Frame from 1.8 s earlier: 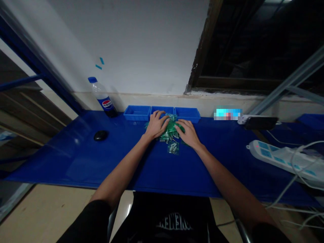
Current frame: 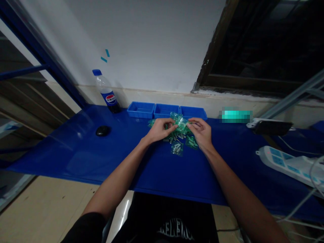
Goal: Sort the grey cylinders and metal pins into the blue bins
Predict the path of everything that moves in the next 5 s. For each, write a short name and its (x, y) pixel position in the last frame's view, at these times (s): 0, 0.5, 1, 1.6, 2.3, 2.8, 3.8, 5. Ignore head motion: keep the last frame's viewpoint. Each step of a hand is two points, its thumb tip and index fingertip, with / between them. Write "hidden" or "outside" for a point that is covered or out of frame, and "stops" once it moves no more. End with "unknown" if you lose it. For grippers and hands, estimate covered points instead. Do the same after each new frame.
small green bag of parts: (182, 126) (181, 127) (163, 115) (143, 109) (143, 109) (143, 109) hidden hidden
small green bag of parts: hidden hidden hidden hidden (187, 128) (184, 115) (141, 109) (141, 109)
small green bag of parts: hidden hidden hidden hidden hidden hidden (187, 127) (168, 119)
left hand: (179, 126)/(175, 129) (178, 129)/(172, 134) (163, 118)/(158, 124) (150, 106)/(155, 114) (170, 122)/(167, 130) (170, 120)/(170, 123) (153, 107)/(157, 114) (165, 121)/(161, 127)
right hand: (187, 124)/(189, 122) (185, 124)/(188, 120) (167, 117)/(169, 116) (177, 115)/(177, 113) (187, 130)/(186, 125) (185, 111)/(183, 110) (190, 128)/(187, 125) (170, 115)/(173, 109)

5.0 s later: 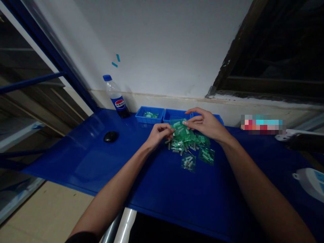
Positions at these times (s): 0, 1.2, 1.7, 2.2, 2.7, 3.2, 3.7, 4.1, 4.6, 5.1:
small green bag of parts: (180, 129) (150, 113) (150, 113) hidden hidden hidden hidden hidden hidden hidden
small green bag of parts: hidden (191, 130) (182, 131) (150, 114) (150, 114) (150, 114) (150, 114) (150, 114) (150, 114) hidden
small green bag of parts: hidden hidden (202, 136) (205, 134) (206, 132) (188, 123) (181, 123) (178, 118) (172, 116) (153, 110)
left hand: (176, 130)/(171, 136) (181, 129)/(180, 132) (181, 131)/(176, 139) (162, 116)/(163, 116) (172, 122)/(174, 125) (179, 126)/(180, 128) (179, 128)/(177, 136) (177, 126)/(176, 134) (172, 125)/(171, 131) (167, 120)/(169, 123)
right hand: (183, 124)/(185, 116) (193, 127)/(198, 121) (183, 126)/(190, 122) unknown

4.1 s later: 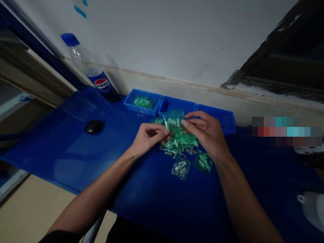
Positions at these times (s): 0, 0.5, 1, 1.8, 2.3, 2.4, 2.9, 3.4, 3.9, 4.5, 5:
small green bag of parts: (174, 121) (166, 117) (141, 103) (141, 103) (141, 103) (141, 103) hidden hidden hidden hidden hidden
small green bag of parts: (204, 162) (204, 162) (201, 161) (180, 131) (169, 124) (161, 113) (141, 104) (141, 104) (141, 104) hidden hidden
small green bag of parts: (181, 168) (181, 168) (181, 168) (181, 168) (181, 168) (181, 168) (179, 169) (180, 156) (178, 134) (141, 104) (141, 104)
left hand: (171, 131)/(170, 138) (165, 128)/(164, 134) (160, 117)/(163, 120) (178, 137)/(170, 145) (169, 125)/(168, 133) (163, 118)/(166, 122) (166, 120)/(169, 122) (171, 126)/(173, 128) (176, 135)/(170, 143) (155, 112)/(159, 109) (166, 120)/(170, 120)
right hand: (180, 122)/(184, 120) (183, 122)/(184, 122) (207, 166)/(206, 152) (179, 136)/(180, 128) (177, 139)/(182, 142) (179, 152)/(183, 150) (183, 172)/(185, 162) (183, 151)/(190, 152) (179, 134)/(182, 129) (187, 124)/(190, 116) (191, 118)/(195, 111)

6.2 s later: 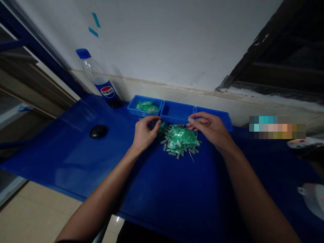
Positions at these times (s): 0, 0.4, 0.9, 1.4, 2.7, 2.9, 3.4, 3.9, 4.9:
small green bag of parts: (163, 128) (161, 128) (164, 124) (174, 126) (159, 121) (164, 121) (153, 107) (146, 106) (146, 106)
left hand: (162, 121)/(163, 117) (167, 131)/(164, 122) (162, 122)/(163, 119) (174, 126)/(173, 126) (163, 126)/(155, 119) (164, 125)/(158, 118) (145, 114)/(146, 113) (165, 131)/(167, 126) (170, 133)/(171, 133)
right hand: (187, 120)/(188, 118) (187, 121)/(187, 119) (183, 124)/(184, 120) (176, 129)/(180, 128) (162, 119)/(160, 114) (162, 125)/(164, 124) (160, 105)/(154, 104) (161, 103)/(152, 100) (186, 125)/(183, 124)

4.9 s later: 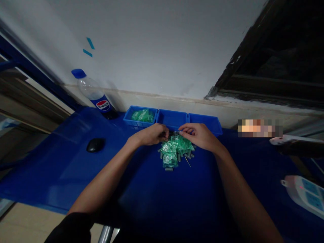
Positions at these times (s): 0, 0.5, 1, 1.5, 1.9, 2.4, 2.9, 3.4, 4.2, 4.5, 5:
small green bag of parts: (172, 140) (172, 128) (144, 116) (141, 115) (141, 115) hidden hidden hidden hidden hidden hidden
small green bag of parts: hidden hidden (177, 141) (178, 141) (176, 138) (165, 121) (148, 115) (141, 114) (141, 114) hidden hidden
small green bag of parts: hidden hidden hidden hidden hidden (183, 144) (183, 144) (182, 143) (177, 129) (147, 114) (150, 115)
left hand: (167, 141)/(167, 141) (172, 128)/(172, 121) (138, 115)/(145, 114) (163, 129)/(168, 127) (169, 130)/(171, 125) (163, 119)/(164, 119) (149, 116)/(150, 116) (170, 133)/(173, 132) (174, 130)/(174, 131) (151, 112)/(153, 110) (156, 118)/(156, 116)
right hand: (181, 133)/(178, 132) (174, 131)/(176, 131) (176, 124)/(175, 124) (178, 145)/(178, 134) (175, 140)/(179, 135) (176, 130)/(178, 125) (182, 137)/(182, 133) (183, 145)/(182, 138) (178, 132)/(179, 127) (182, 138)/(184, 135) (184, 145)/(186, 140)

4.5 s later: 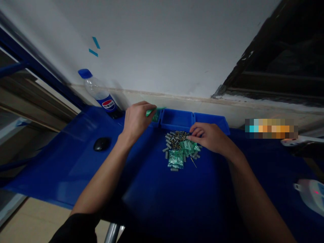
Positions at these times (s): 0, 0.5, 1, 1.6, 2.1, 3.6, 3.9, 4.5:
small green bag of parts: (190, 147) (188, 145) (185, 134) (151, 112) (146, 111) hidden hidden hidden
small green bag of parts: (176, 159) (176, 159) (176, 159) (176, 159) (176, 158) (151, 113) (148, 113) (148, 113)
left hand: (156, 112)/(158, 110) (161, 118)/(161, 116) (183, 130)/(184, 128) (150, 115)/(150, 115) (168, 126)/(171, 125) (151, 116)/(155, 113) (173, 155)/(173, 149) (176, 160)/(177, 164)
right hand: (187, 138)/(190, 135) (189, 145)/(192, 140) (187, 134)/(193, 129) (181, 139)/(183, 134) (178, 164)/(177, 152) (180, 132)/(181, 131) (184, 140)/(186, 136) (192, 150)/(195, 148)

